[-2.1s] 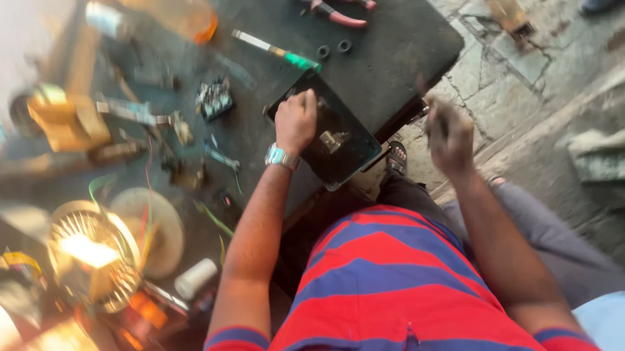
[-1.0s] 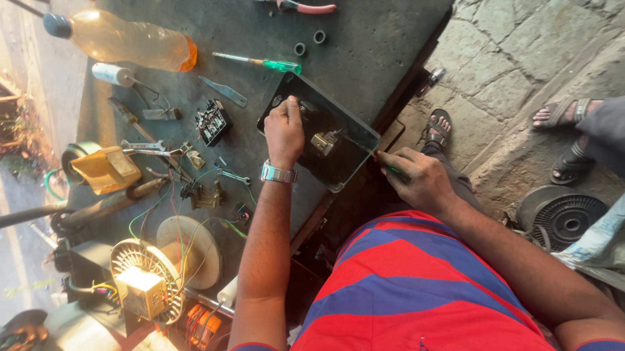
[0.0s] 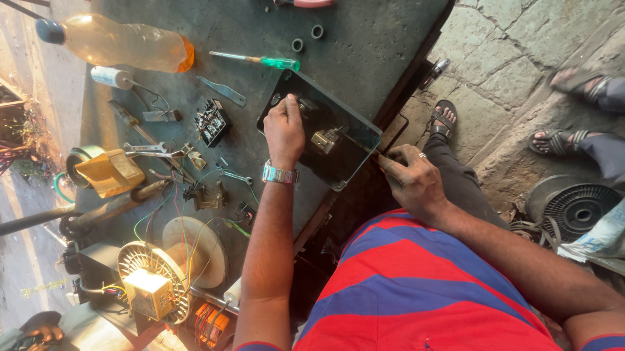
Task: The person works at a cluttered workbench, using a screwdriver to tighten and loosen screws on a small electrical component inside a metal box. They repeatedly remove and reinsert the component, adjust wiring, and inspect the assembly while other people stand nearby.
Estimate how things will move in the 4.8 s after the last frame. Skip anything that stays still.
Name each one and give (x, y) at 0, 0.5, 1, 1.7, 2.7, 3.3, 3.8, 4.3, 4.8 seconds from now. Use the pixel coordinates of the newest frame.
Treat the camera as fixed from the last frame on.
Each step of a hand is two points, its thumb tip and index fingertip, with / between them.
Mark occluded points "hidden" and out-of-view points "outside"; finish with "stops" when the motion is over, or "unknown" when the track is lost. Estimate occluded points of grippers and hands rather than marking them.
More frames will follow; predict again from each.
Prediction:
green-handled screwdriver with brownish shaft: (376, 154) (375, 155) (374, 154) (377, 155) (377, 155) (377, 157) (378, 156) (379, 152) (425, 162)
right hand: (384, 170)/(377, 156) (383, 171)/(377, 158) (380, 166)/(384, 158) (381, 170)/(392, 161) (381, 170)/(392, 163) (380, 169)/(390, 160) (381, 171)/(389, 157) (387, 161)/(388, 151) (444, 183)/(444, 176)

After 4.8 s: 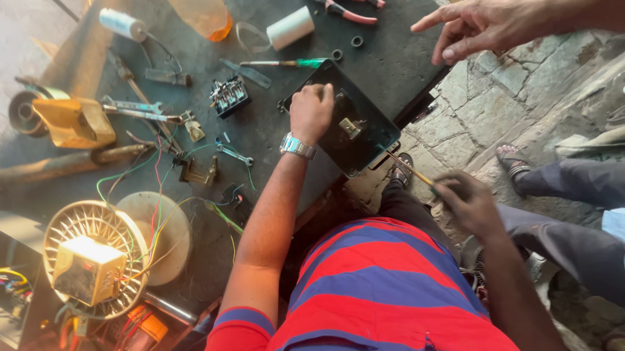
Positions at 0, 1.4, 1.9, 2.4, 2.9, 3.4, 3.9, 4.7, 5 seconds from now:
green-handled screwdriver with brownish shaft: (418, 175) (340, 50) stops
left hand: (330, 83)/(328, 95) (287, 164)/(277, 158) (281, 163)/(272, 162) (282, 100)/(280, 96) (276, 81)/(273, 81) (292, 96)/(296, 93) (317, 130)/(307, 112) (320, 136)/(320, 117) (324, 138)/(322, 118)

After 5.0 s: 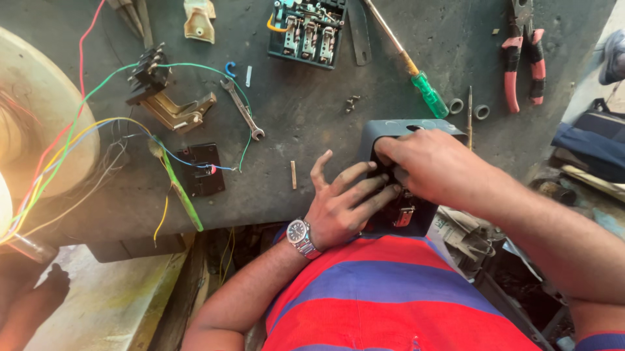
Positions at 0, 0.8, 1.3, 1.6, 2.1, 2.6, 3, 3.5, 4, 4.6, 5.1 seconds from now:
dark metal switch box: (405, 178) (407, 177) (408, 178) (409, 179) (409, 182) (420, 191) (423, 199) (422, 174) (428, 173) (410, 174) (399, 176)
left hand: (374, 200)/(395, 190) (372, 198)/(395, 187) (375, 199)/(395, 189) (377, 205)/(396, 194) (378, 220)/(398, 212) (321, 191)/(317, 181) (304, 174)/(304, 159) (318, 176)/(320, 172) (405, 180)/(385, 138) (377, 154)/(363, 123) (374, 216)/(352, 143)
right hand: (397, 172)/(390, 160) (406, 170)/(397, 160) (399, 176)/(397, 165) (402, 179)/(399, 166) (436, 171)/(428, 125) (461, 199)/(451, 150) (465, 213)/(456, 161) (460, 164)/(455, 132) (481, 185)/(493, 136) (470, 151)/(476, 106) (453, 138)/(445, 107)

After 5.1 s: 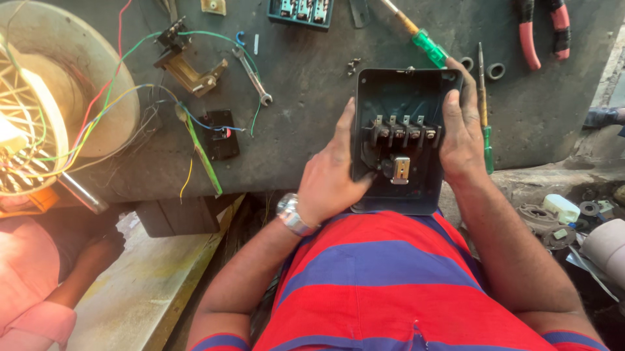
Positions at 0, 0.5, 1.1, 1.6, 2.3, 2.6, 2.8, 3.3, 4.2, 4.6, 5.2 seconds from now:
dark metal switch box: (403, 139) (401, 144) (402, 148) (405, 146) (442, 154) (444, 216) (464, 256) (469, 257) (462, 231) (458, 224) (445, 210)
left hand: (373, 176)/(346, 96) (356, 163)/(369, 109) (356, 166)/(352, 117) (362, 158)/(377, 134) (363, 198)/(378, 192) (358, 222)/(377, 246) (358, 246)/(386, 271) (363, 246)/(388, 273) (366, 235)/(388, 265) (363, 235)/(390, 261) (366, 223)/(381, 245)
right hand: (454, 91)/(448, 63) (449, 97)/(445, 65) (447, 106)/(446, 71) (449, 111)/(457, 72) (492, 172)/(528, 121) (509, 228)/(546, 174) (524, 243)/(561, 187) (535, 258)/(570, 202) (518, 237)/(548, 183) (516, 242)/(542, 185) (509, 233)/(522, 176)

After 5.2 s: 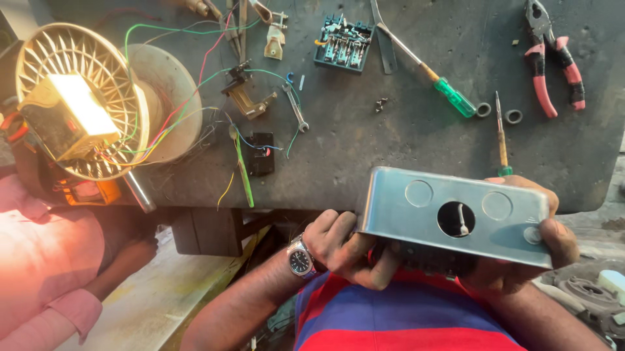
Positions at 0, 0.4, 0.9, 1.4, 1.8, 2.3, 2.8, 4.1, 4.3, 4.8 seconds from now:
dark metal switch box: (454, 222) (465, 247) (492, 240) (498, 238) (489, 227) (466, 195) (486, 207) (436, 181) (438, 178) (445, 189)
left hand: (380, 230)/(391, 247) (385, 242)/(397, 263) (381, 245)/(393, 257) (390, 236)/(411, 263) (393, 237)/(396, 248) (396, 204)/(405, 221) (400, 211)/(407, 231) (403, 202)/(397, 195) (402, 199)/(399, 197) (398, 197)/(406, 199)
right hand: (518, 249)/(531, 198) (573, 259)/(536, 202) (558, 252)/(511, 205) (584, 228)/(541, 195) (621, 253)/(552, 204) (519, 231)/(583, 188) (582, 207)/(580, 176) (466, 195)/(505, 170) (469, 194)/(510, 169) (511, 179)/(495, 160)

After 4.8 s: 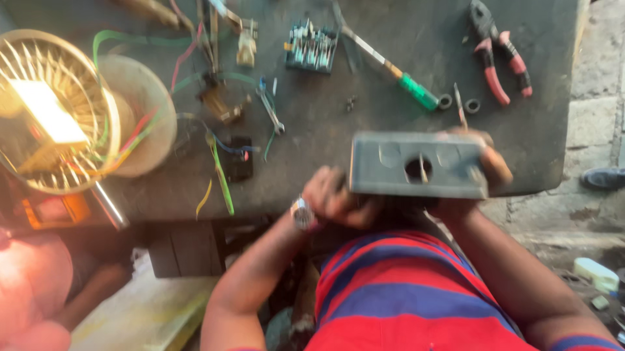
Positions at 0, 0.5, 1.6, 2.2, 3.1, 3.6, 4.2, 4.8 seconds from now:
dark metal switch box: (416, 171) (405, 155) (403, 154) (392, 201) (384, 231) (399, 180) (395, 178) (390, 176)
left hand: (373, 185)/(380, 183) (382, 182)/(375, 174) (367, 181)/(380, 164) (373, 212)/(381, 166) (376, 233)/(382, 189) (374, 188)/(388, 151) (370, 189)/(382, 149) (365, 159)/(353, 143)
right hand: (474, 155)/(458, 141) (439, 152)/(464, 134) (441, 141)/(457, 111) (443, 111)/(384, 123) (418, 157)/(380, 159) (419, 122)/(411, 116) (395, 133)/(398, 127) (396, 143)/(393, 133)

